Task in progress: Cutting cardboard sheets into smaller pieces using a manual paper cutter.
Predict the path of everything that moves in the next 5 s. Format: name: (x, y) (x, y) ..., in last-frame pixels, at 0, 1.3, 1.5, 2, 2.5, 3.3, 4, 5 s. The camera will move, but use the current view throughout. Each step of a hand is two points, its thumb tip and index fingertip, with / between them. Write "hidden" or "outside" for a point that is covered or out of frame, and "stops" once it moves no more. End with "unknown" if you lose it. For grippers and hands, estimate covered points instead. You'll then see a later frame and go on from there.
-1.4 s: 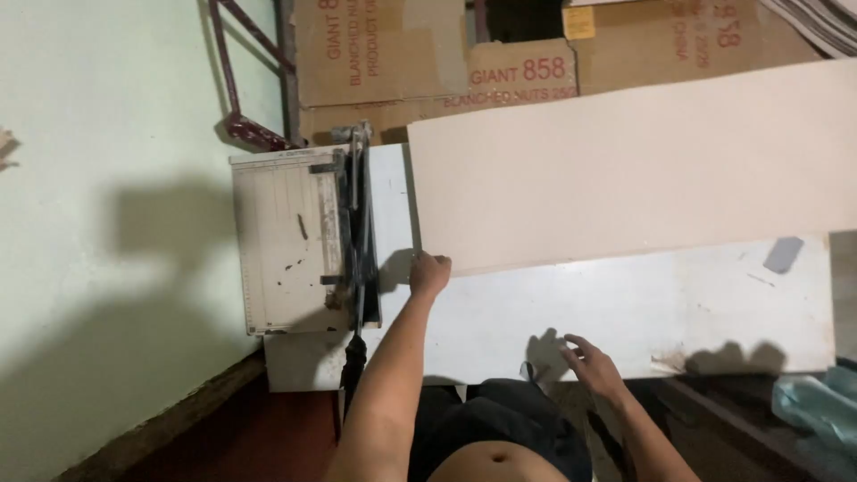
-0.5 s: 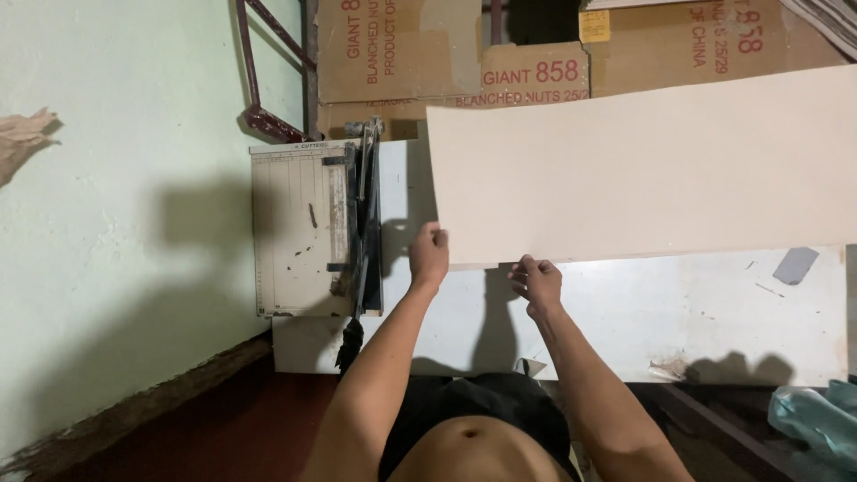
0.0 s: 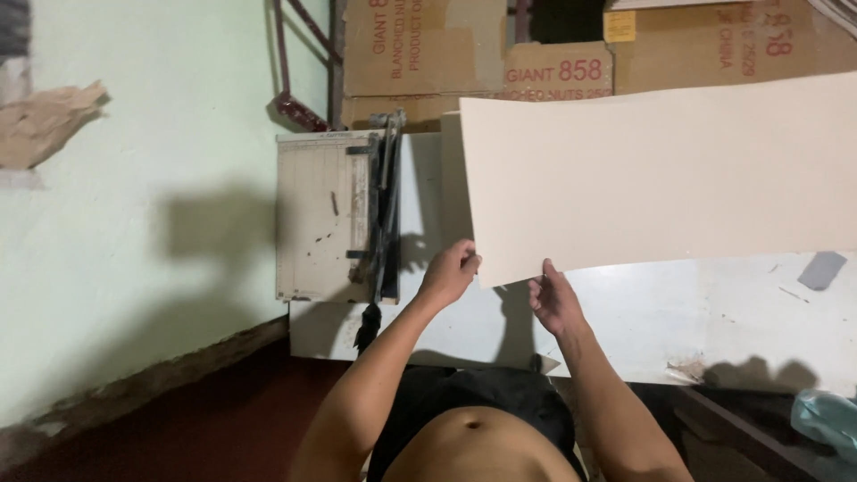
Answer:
large beige cardboard sheet: (663, 179) (601, 187) (601, 187) (601, 187) (592, 225) (615, 225) (563, 278) (495, 214)
left hand: (476, 255)/(474, 258) (283, 297)/(283, 303) (280, 297)/(287, 299) (275, 345)/(277, 338) (279, 346)/(286, 339) (283, 337)/(287, 331) (308, 319)/(313, 307) (343, 265)/(346, 244)
right hand: (545, 259)/(541, 273) (359, 293)/(375, 276) (368, 299)/(386, 279) (515, 277)/(526, 290) (465, 306)/(463, 308) (488, 291)/(510, 302) (440, 334)/(455, 343) (401, 275)/(404, 289)

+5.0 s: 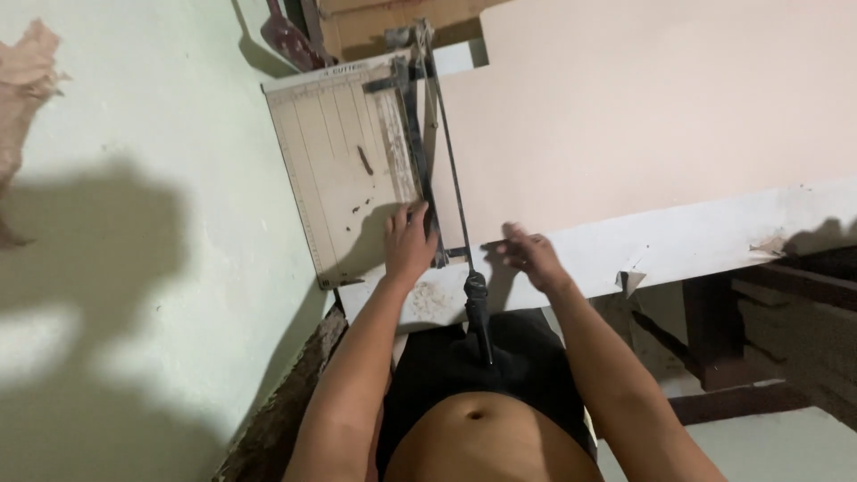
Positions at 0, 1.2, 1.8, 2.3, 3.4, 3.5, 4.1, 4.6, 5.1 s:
large beige cardboard sheet: (643, 123) (649, 117) (649, 117) (649, 117) (667, 117) (663, 114) (663, 113) (663, 113) (664, 136)
narrow cardboard strip: hidden hidden hidden (449, 158) (333, 161) stops
narrow cardboard strip: hidden hidden hidden hidden hidden hidden hidden (451, 150) (353, 178)
left hand: (435, 232)/(426, 206) (447, 229)/(436, 170) (442, 227)/(433, 177) (456, 238)/(468, 226) (451, 216)/(441, 168) (459, 219)/(448, 165) (443, 215)/(438, 160) (460, 232)/(468, 221) (421, 217)/(412, 206)
right hand: (504, 226)/(501, 241) (507, 241)/(509, 252) (466, 303)/(484, 262) (503, 264)/(494, 242) (553, 218)/(549, 229) (550, 217)/(549, 225) (473, 305)/(485, 261) (516, 244)/(512, 233) (543, 233)/(538, 239)

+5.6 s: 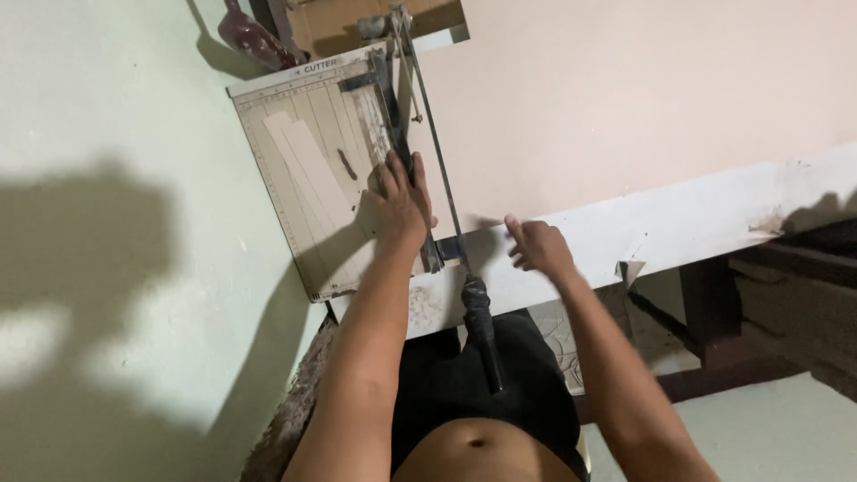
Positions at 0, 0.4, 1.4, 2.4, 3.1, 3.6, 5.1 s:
large beige cardboard sheet: (640, 107) (640, 107) (646, 112) (673, 101) (655, 117) (647, 134) (658, 101)
paper cutter blade arm with black handle: (453, 214) (447, 189) (456, 218) stops
narrow cardboard strip: hidden hidden hidden (428, 146) (334, 186) (334, 180) hidden
left hand: (434, 221)/(415, 156) (429, 223)/(414, 160) (425, 218)/(417, 189) (437, 221)/(432, 166) (400, 227)/(402, 207) (421, 199)/(408, 169) (442, 212)/(457, 184)
right hand: (503, 227)/(506, 251) (475, 309)/(474, 266) (525, 218)/(519, 232) (473, 338)/(499, 276) (547, 224)/(545, 235) (552, 233)/(561, 244) (480, 325)/(506, 263)

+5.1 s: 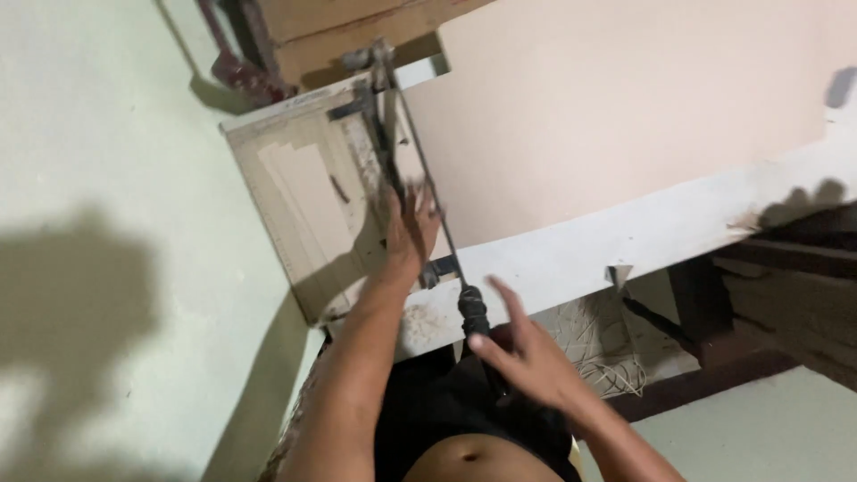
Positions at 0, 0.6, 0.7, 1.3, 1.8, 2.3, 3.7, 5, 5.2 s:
large beige cardboard sheet: (623, 114) (616, 135) (612, 126) (610, 111) (610, 111) (610, 140) (609, 119) (592, 129) (592, 125)
paper cutter blade arm with black handle: (447, 234) (447, 234) (447, 234) (441, 217) (450, 234) stops
narrow cardboard strip: (412, 163) (330, 206) (330, 201) (330, 201) hidden hidden hidden hidden hidden
narrow cardboard strip: hidden hidden hidden hidden (417, 167) (330, 207) hidden hidden hidden
narrow cardboard strip: hidden hidden hidden hidden hidden hidden (407, 187) (325, 193) hidden
left hand: (432, 228)/(445, 201) (389, 237)/(383, 235) (397, 237)/(403, 208) (430, 238)/(404, 175) (447, 238)/(433, 212) (388, 255)/(385, 248) (447, 263)/(437, 265) (440, 246)/(416, 180) (433, 249)/(410, 185)
right hand: (474, 333)/(496, 272) (529, 240)/(537, 244) (511, 235)/(516, 241) (455, 339)/(474, 280) (495, 292)/(492, 270) (534, 240)/(540, 245) (530, 238)/(545, 226) (514, 231)/(514, 226) (509, 226)/(503, 237)

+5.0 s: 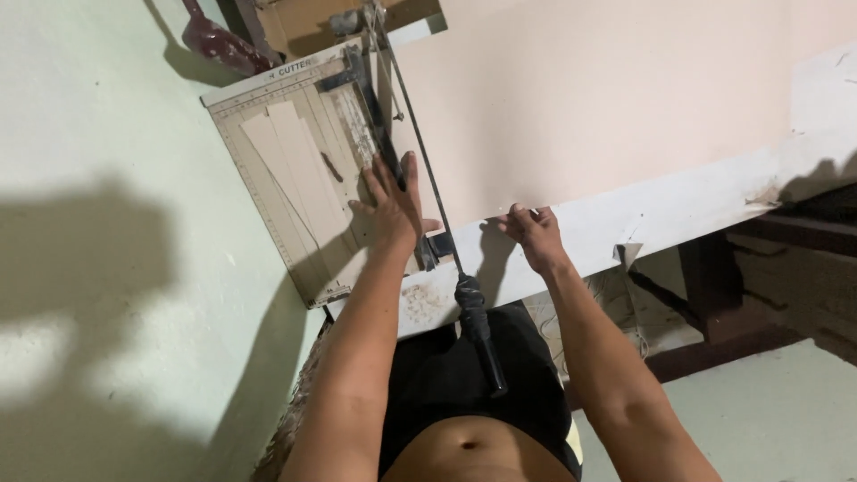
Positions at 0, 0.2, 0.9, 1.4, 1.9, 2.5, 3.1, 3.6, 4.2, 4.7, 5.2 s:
large beige cardboard sheet: (600, 96) (599, 93) (599, 93) (609, 98) (581, 100) (590, 97) (599, 96) (577, 105) (568, 100) (581, 96) (581, 96)
paper cutter blade arm with black handle: (443, 217) (443, 217) (443, 217) (443, 217) (443, 217) (439, 182) (446, 208) (446, 208) (446, 208) (441, 187) (440, 212)
narrow cardboard strip: hidden hidden (409, 134) (322, 181) (307, 170) (307, 170) hidden hidden hidden hidden hidden
narrow cardboard strip: hidden hidden hidden hidden hidden (410, 129) (340, 176) (303, 158) (310, 155) (310, 155) hidden
left hand: (435, 226)/(408, 156) (428, 230)/(402, 161) (434, 232)/(414, 157) (398, 269)/(392, 274) (438, 216)/(416, 155) (425, 223)/(404, 157) (406, 262)/(404, 271) (351, 195)/(280, 178) (438, 201)/(401, 139) (424, 207)/(400, 141) (438, 221)/(433, 217)
right hand: (514, 208)/(514, 202) (508, 204)/(501, 216) (459, 328)/(490, 264) (555, 202)/(564, 210) (521, 209)/(520, 206) (476, 300)/(477, 257) (544, 194)/(552, 200) (519, 214)/(521, 217) (510, 200)/(505, 216) (467, 304)/(476, 262) (470, 320)/(474, 267)

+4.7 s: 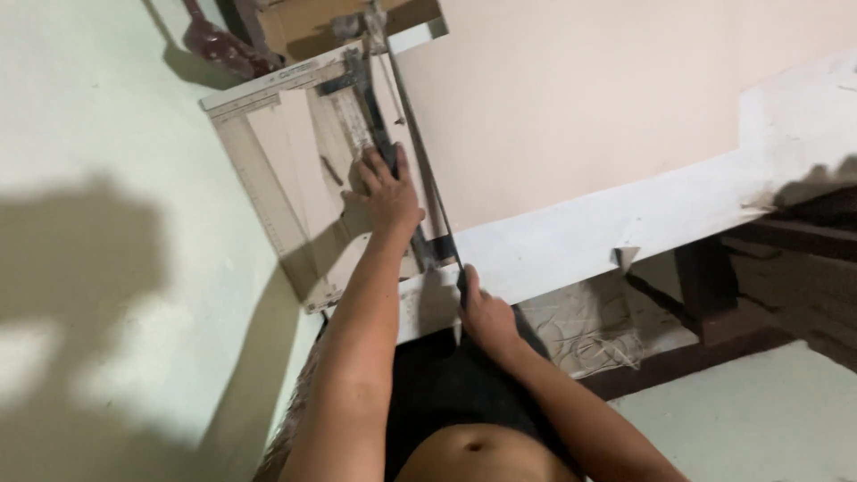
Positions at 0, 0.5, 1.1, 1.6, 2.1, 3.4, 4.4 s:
large beige cardboard sheet: (573, 104) (573, 104) (573, 104) (692, 73) (722, 98) (567, 110) (559, 108)
paper cutter blade arm with black handle: (437, 194) (437, 220) (445, 216) stops
narrow cardboard strip: (404, 134) (411, 148) (304, 163) hidden hidden hidden hidden
left hand: (419, 214)/(397, 149) (433, 228)/(428, 224) (350, 205)/(306, 192) (325, 192)/(288, 186) (350, 244)/(300, 235) (425, 225)/(404, 176) (371, 178)/(388, 156)
right hand: (462, 311)/(471, 270) (465, 329)/(469, 276) (567, 219)/(577, 224) (760, 134)/(773, 145) outside (531, 210)/(534, 203) (473, 332)/(498, 268)

